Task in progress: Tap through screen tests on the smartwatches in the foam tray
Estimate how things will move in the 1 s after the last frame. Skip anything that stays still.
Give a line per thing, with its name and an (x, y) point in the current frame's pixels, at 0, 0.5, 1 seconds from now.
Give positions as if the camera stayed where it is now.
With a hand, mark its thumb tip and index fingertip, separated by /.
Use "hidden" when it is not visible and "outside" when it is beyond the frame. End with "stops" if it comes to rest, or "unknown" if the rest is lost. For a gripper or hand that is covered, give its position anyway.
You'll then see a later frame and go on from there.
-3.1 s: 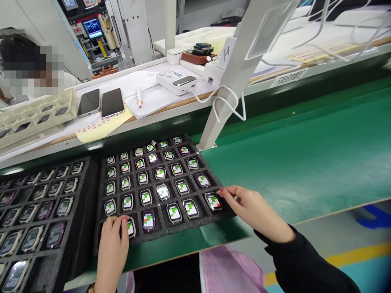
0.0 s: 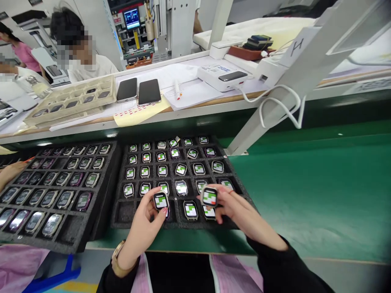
silver smartwatch: (161, 201) (175, 203) (172, 204)
silver smartwatch: (209, 197) (193, 199) (193, 199)
left hand: (166, 206)/(160, 188) (169, 202)/(172, 191) (172, 203)/(173, 193)
right hand: (217, 187)/(205, 188) (194, 196)/(187, 191) (191, 200)/(186, 191)

